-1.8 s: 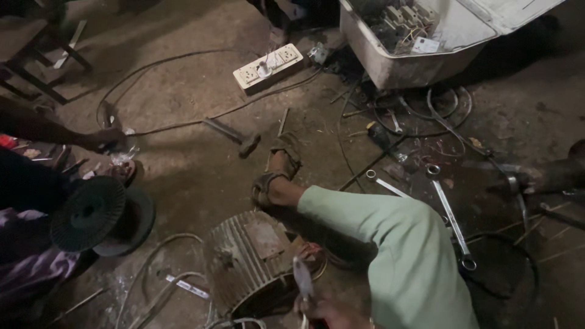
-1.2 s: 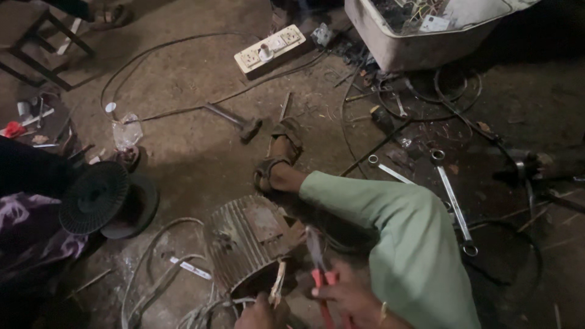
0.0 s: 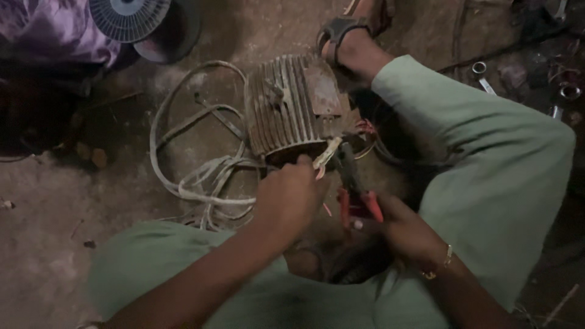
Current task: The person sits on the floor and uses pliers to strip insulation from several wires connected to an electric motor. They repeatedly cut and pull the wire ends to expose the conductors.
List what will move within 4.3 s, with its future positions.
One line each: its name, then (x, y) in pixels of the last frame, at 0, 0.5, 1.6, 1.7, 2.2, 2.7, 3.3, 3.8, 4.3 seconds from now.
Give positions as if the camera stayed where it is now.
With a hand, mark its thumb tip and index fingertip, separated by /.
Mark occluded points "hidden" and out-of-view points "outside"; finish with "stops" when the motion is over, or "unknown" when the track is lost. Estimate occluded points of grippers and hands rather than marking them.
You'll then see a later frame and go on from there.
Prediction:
red-handled pliers: (354, 190) (347, 202) (347, 207) (348, 202) (343, 198) (344, 208) (345, 191) (328, 186) (321, 177)
white three-core cable: (212, 169) (215, 173) (215, 174) (217, 173) (214, 174) (215, 177) (219, 174) (222, 178) (222, 178)
left hand: (325, 181)/(304, 178) (322, 193)/(307, 182) (319, 196)/(311, 187) (319, 199)/(312, 186) (318, 189)/(306, 181) (306, 194)/(302, 188) (320, 212)/(307, 190) (358, 224)/(340, 212) (353, 204)/(334, 191)
right hand: (351, 221)/(341, 198) (347, 232)/(334, 216) (327, 221)/(341, 229) (328, 215)/(338, 220) (329, 214)/(334, 215) (329, 220)/(331, 222) (330, 195)/(334, 209) (313, 194)/(319, 204) (294, 172)/(300, 189)

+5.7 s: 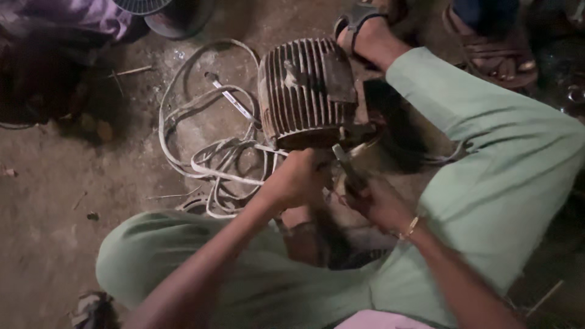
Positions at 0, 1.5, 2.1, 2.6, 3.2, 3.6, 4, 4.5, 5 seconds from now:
red-handled pliers: (353, 177) (378, 158) (374, 160) (389, 137) (391, 135) (379, 141) (386, 147) (354, 159) (333, 147)
white three-core cable: (224, 154) (228, 155) (233, 158) (229, 156) (226, 158) (225, 160) (244, 155) (233, 163) (219, 148)
left hand: (324, 179)/(325, 170) (331, 180)/(332, 160) (353, 197)/(344, 189) (349, 189)/(357, 168) (316, 174)/(330, 157) (311, 169)/(314, 159) (374, 171)/(368, 148) (318, 215)/(311, 214) (283, 181)/(288, 185)
right hand: (340, 199)/(355, 196) (364, 170)/(367, 165) (364, 171)/(366, 167) (381, 161)/(377, 140) (381, 165)/(379, 136) (372, 176)/(366, 145) (369, 169)/(376, 158) (342, 183)/(343, 159) (323, 181)/(323, 153)

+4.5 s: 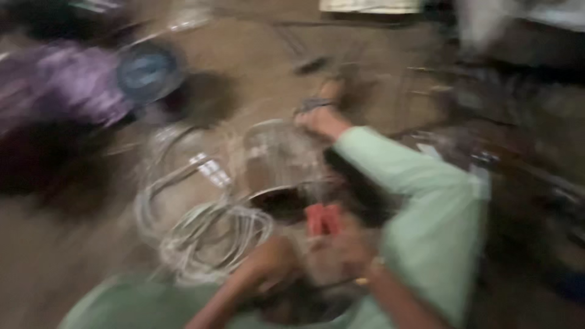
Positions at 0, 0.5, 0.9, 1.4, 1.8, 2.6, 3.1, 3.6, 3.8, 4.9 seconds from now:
red-handled pliers: (322, 215) (302, 204) (301, 201) (306, 198) (296, 205) (313, 197) (309, 197) (311, 197) (309, 197) (303, 201)
white three-core cable: (208, 228) (194, 214) (193, 208) (193, 210) (192, 211) (194, 216) (196, 214) stops
left hand: (294, 277)/(288, 276) (259, 244)/(264, 248) (258, 242)/(253, 234) (255, 233)/(254, 217) (248, 258)/(256, 254) (253, 250)/(261, 235) (265, 257)/(269, 242) (272, 250)/(270, 236) (276, 249)/(275, 236) (276, 238)/(268, 237)
right hand: (313, 238)/(313, 216) (295, 236)/(294, 211) (293, 232)/(297, 209) (295, 230)/(297, 206) (288, 242)/(288, 214) (300, 225)/(303, 203) (296, 226)/(299, 206) (299, 225)/(300, 206) (297, 226)/(298, 207) (294, 230)/(292, 208)

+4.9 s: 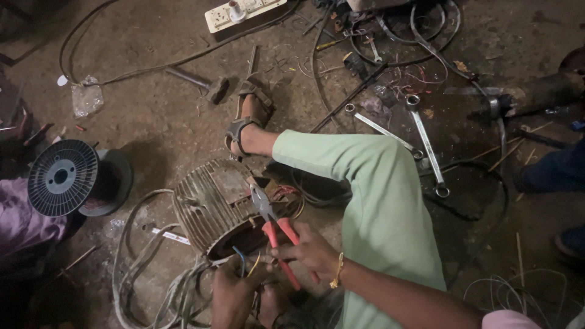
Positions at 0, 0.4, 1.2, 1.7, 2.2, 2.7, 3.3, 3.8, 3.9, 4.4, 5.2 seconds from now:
red-handled pliers: (272, 221) (271, 223) (298, 230) (304, 228) (302, 227) (301, 229) (301, 230) (307, 231) (301, 232) (305, 229) (321, 223)
white three-core cable: (181, 285) (181, 286) (176, 297) (175, 299) (177, 299) (174, 298) (174, 299) (176, 298) (177, 297) (176, 297) (170, 298)
left hand: (266, 267)/(260, 269) (268, 270)/(264, 261) (261, 235)/(259, 232) (263, 228)/(257, 221) (263, 229)/(255, 223) (262, 229)/(257, 224) (262, 231)/(255, 226) (266, 234)/(257, 225) (266, 234)/(257, 229) (265, 227)/(256, 227) (278, 241)/(287, 240)
right hand: (275, 254)/(266, 233) (276, 255)/(267, 235) (311, 255)/(298, 241) (317, 250)/(305, 233) (318, 251)/(302, 238) (316, 252)/(298, 238) (314, 254)/(297, 233) (312, 255)/(305, 245) (307, 255)/(298, 245) (304, 249)/(309, 250) (314, 244)/(305, 229)

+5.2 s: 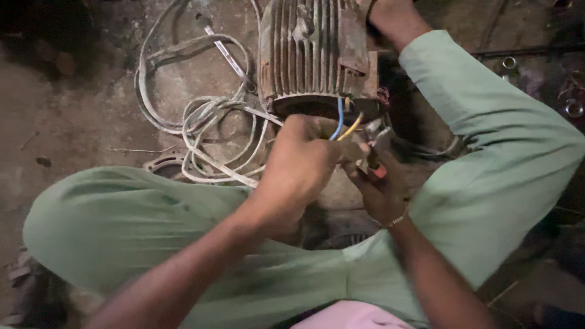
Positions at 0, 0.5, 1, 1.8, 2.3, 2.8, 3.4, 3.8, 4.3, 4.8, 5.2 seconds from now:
red-handled pliers: (373, 157) (388, 168) (392, 167) (381, 160) (377, 158) (370, 161) (368, 156) (365, 152) (359, 147) (359, 145) (349, 145)
left hand: (357, 149)/(364, 155) (363, 162)/(369, 170) (366, 164)/(374, 170) (348, 151)/(346, 146) (347, 149)/(342, 147) (345, 140)/(332, 142) (358, 144)/(337, 139) (356, 134)/(330, 140) (338, 134)/(327, 127) (348, 137)/(337, 126) (340, 120)/(330, 123)
right hand: (351, 170)/(353, 151) (355, 175)/(352, 161) (357, 172)/(353, 161) (361, 184)/(364, 157) (365, 184)/(369, 164) (361, 185)/(371, 186) (360, 179)/(362, 161) (356, 173)/(361, 160) (353, 166)/(360, 151) (348, 168)/(367, 160) (335, 164)/(362, 166)

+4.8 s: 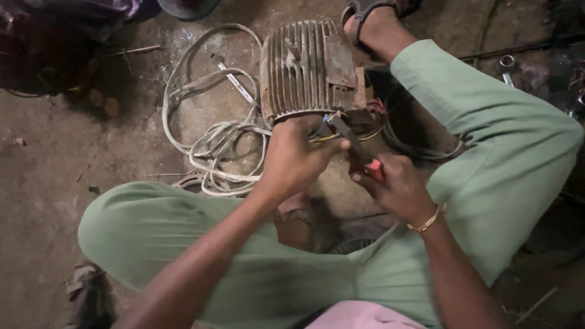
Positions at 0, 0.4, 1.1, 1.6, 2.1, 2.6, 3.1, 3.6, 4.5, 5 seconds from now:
red-handled pliers: (360, 153) (353, 153) (357, 146) (360, 150) (353, 143) (354, 141) (361, 155) (348, 153) (363, 146) (367, 152)
white three-core cable: (224, 142) (231, 142) (236, 140) (237, 143) (236, 142) stops
left hand: (343, 145)/(334, 137) (338, 130)/(330, 134) (344, 129)/(337, 128) (356, 140)/(345, 139) (344, 135)/(339, 135) (345, 146)/(341, 143) (366, 149)/(347, 135) (347, 138)/(336, 129) (356, 132)/(352, 127) (359, 131)/(350, 119)
right hand: (352, 175)/(370, 166) (340, 173)/(366, 172) (346, 157)/(362, 144) (351, 156)/(360, 131) (353, 155)/(360, 132) (357, 154)/(362, 138) (351, 167)/(361, 143) (343, 159)/(342, 139) (352, 159)/(364, 139) (364, 170)/(353, 158)

